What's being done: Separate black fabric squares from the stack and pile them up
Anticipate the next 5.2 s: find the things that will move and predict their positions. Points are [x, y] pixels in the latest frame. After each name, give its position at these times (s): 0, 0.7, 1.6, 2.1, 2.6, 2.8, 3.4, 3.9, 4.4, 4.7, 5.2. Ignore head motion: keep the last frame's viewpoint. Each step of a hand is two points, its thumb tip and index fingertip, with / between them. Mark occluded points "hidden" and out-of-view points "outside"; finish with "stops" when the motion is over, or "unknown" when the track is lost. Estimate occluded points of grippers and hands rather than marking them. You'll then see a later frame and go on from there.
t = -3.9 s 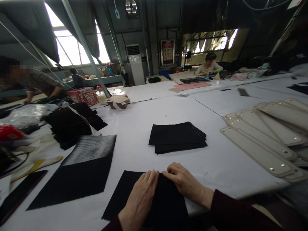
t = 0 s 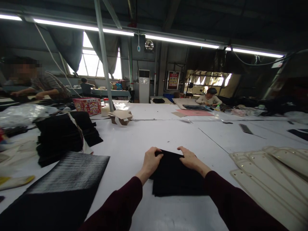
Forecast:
black fabric piece: [177, 171] [184, 177] [184, 174] stops
black fabric piece: [46, 210] [46, 210] outside outside outside outside outside outside outside outside outside
fanned stack of glued black fabric: [59, 191] [59, 191] [53, 203] [31, 229] outside stops
left hand: [162, 155]/[162, 154] [154, 167]/[151, 155] [26, 196]/[26, 189] outside outside outside unknown
right hand: [178, 158]/[177, 151] [184, 162]/[179, 154] [83, 206]/[90, 190] outside/[80, 212] outside/[77, 227] outside outside [81, 222]/outside [113, 219]/[117, 214] [120, 220]/[113, 217] outside/[105, 223]

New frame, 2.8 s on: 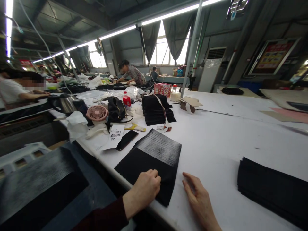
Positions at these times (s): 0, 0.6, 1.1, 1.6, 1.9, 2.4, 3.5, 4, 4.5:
black fabric piece: [145, 173] [165, 183] [190, 195] [223, 222] [219, 221] [209, 211] [205, 208] [219, 217] [225, 228]
right hand: [185, 182]/[183, 174] [170, 185]/[165, 183] [205, 172]/[192, 184] [212, 185]/[209, 183] [214, 189]/[206, 183] [213, 194]/[202, 182] [212, 192]/[201, 181] [212, 192]/[202, 184] [222, 198]/[210, 187]

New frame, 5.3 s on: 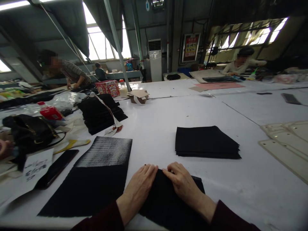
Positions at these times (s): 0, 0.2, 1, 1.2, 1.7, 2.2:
left hand: [149, 178]/[158, 167] [151, 179]/[162, 167] [163, 184]/[174, 172] [166, 184]/[176, 173] [172, 187]/[183, 175] [177, 190]/[189, 178]
right hand: [170, 175]/[162, 172] [173, 176]/[166, 175] [187, 181]/[178, 178] [191, 182]/[181, 179] [198, 184]/[187, 181] [203, 185]/[193, 183]

